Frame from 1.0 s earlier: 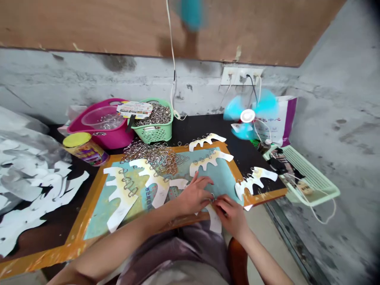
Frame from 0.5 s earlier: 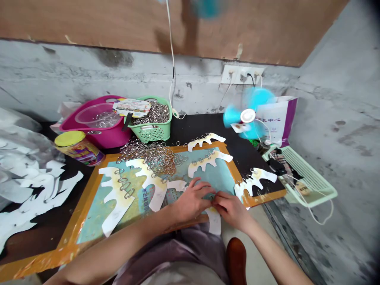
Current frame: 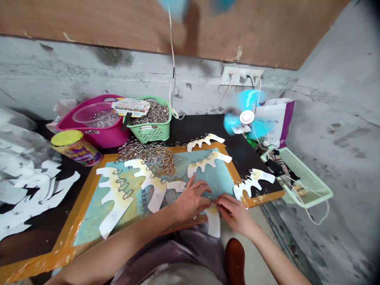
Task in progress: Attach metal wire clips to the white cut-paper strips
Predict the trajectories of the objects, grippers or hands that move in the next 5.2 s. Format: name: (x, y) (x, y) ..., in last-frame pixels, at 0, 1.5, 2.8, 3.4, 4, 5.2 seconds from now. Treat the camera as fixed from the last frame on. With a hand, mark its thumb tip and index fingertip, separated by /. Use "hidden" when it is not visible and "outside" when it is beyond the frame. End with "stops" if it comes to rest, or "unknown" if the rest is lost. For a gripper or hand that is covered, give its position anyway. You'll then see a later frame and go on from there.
white cut-paper strip with wire clips: (209, 211) (209, 214) (211, 216) (209, 216) (208, 215) (190, 195)
left hand: (210, 205)/(209, 207) (209, 205)/(211, 207) (210, 216)/(209, 210) (204, 220)/(207, 211) (206, 218)/(210, 209) (208, 211)/(209, 212)
right hand: (219, 207)/(212, 209) (219, 216)/(214, 203) (218, 217)/(213, 209) (218, 212)/(206, 204) (218, 212)/(209, 202) (217, 215)/(211, 213)

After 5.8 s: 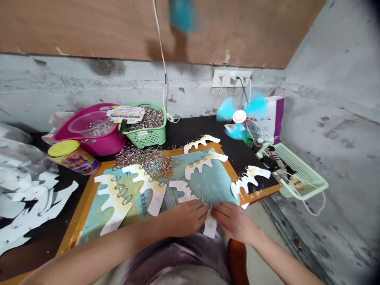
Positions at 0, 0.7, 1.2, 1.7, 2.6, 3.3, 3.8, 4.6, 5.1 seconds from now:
white cut-paper strip with wire clips: (191, 198) (202, 217) (200, 239) (190, 205) (179, 203) (176, 207) (178, 204) (181, 207) (179, 210)
left hand: (205, 220)/(206, 216) (205, 211)/(206, 205) (202, 232)/(200, 229) (177, 210)/(184, 221) (196, 211)/(195, 206) (184, 203)/(187, 208) (189, 203)/(192, 208) (193, 213)/(196, 222) (197, 218)/(194, 220)
right hand: (217, 220)/(210, 217) (211, 211)/(213, 206) (210, 225)/(211, 226) (206, 201)/(206, 206) (194, 200)/(210, 211) (190, 215)/(196, 221) (199, 208)/(200, 214) (200, 211)/(200, 214) (192, 208)/(196, 212)

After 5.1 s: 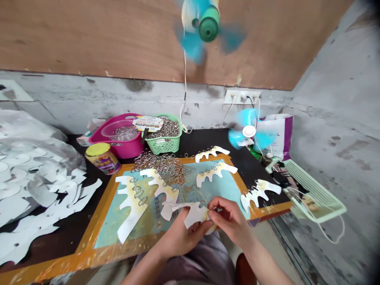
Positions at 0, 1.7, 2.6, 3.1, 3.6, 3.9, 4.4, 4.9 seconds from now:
white cut-paper strip with wire clips: (195, 213) (192, 210) (186, 202) (191, 208) (196, 211) (191, 212) (197, 179) (202, 143)
right hand: (208, 212)/(211, 217) (220, 213)/(208, 213) (203, 215)/(207, 222) (210, 222)/(213, 231) (208, 207)/(215, 222) (209, 210)/(215, 223) (211, 175)/(206, 177) (216, 145)/(215, 143)

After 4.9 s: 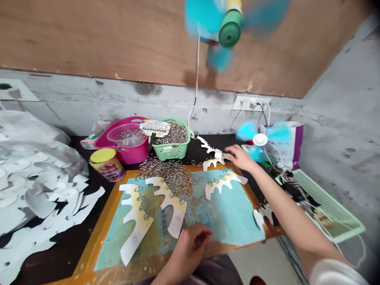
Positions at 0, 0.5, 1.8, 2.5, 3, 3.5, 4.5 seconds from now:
white cut-paper strip with wire clips: (214, 151) (219, 153) (215, 152) (256, 164) (281, 211) stops
white cut-paper strip with wire clips: (265, 211) (275, 207) (233, 231) (235, 231) (237, 232) (240, 235) (240, 229)
left hand: (209, 237)/(213, 239) (229, 247)/(233, 251) (206, 215)/(206, 208) (210, 218)/(211, 208) (194, 228)/(209, 213) (223, 221)/(230, 220) (230, 225)/(236, 213)
right hand: (227, 154)/(225, 151) (264, 225)/(256, 211) (220, 157)/(223, 155) (273, 165)/(278, 168) (287, 212)/(292, 206) (249, 231)/(241, 223) (241, 225)/(235, 227)

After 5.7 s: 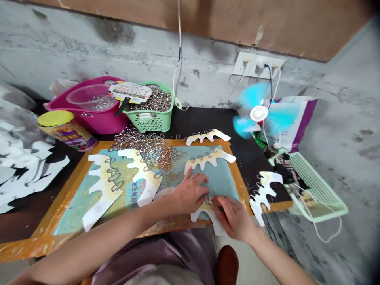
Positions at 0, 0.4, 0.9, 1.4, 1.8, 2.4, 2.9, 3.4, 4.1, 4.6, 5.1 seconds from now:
white cut-paper strip with wire clips: (204, 208) (202, 209) (204, 210) (203, 212) (205, 211) (210, 213) (212, 214) (207, 206) (202, 218) (192, 241) (186, 227)
left hand: (204, 196)/(208, 197) (208, 200)/(206, 203) (205, 213)/(204, 208) (212, 216)/(210, 206) (207, 214)/(210, 202) (212, 213)/(207, 205) (213, 216)/(208, 204) (207, 230)/(209, 213) (204, 209)/(201, 208) (194, 226)/(192, 231) (189, 213)/(184, 223)
right hand: (218, 211)/(212, 199) (218, 214)/(212, 202) (217, 216)/(208, 206) (218, 213)/(211, 205) (214, 206)/(211, 205) (214, 203)/(213, 206) (216, 202)/(213, 205) (219, 212)/(211, 208) (212, 208)/(217, 215) (208, 230)/(204, 232) (187, 236)/(190, 233)

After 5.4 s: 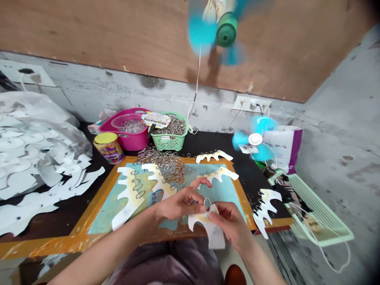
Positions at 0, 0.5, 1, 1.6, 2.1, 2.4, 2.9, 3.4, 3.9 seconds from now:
white cut-paper strip with wire clips: (205, 219) (205, 218) (201, 199) (191, 208) (195, 200) (193, 204) (192, 214) (191, 206) (186, 212)
left hand: (208, 211)/(199, 218) (210, 213)/(199, 219) (203, 232)/(200, 235) (210, 215)/(203, 225) (206, 232)/(191, 223) (200, 213)/(199, 223) (193, 208)/(194, 215) (205, 224)/(197, 211) (190, 203)/(183, 217)
right hand: (213, 215)/(210, 221) (217, 213)/(211, 218) (216, 200)/(215, 199) (216, 209)/(211, 207) (204, 208)/(203, 211) (202, 212)/(202, 218) (201, 218)/(203, 224) (200, 206)/(196, 208) (194, 214)/(199, 226)

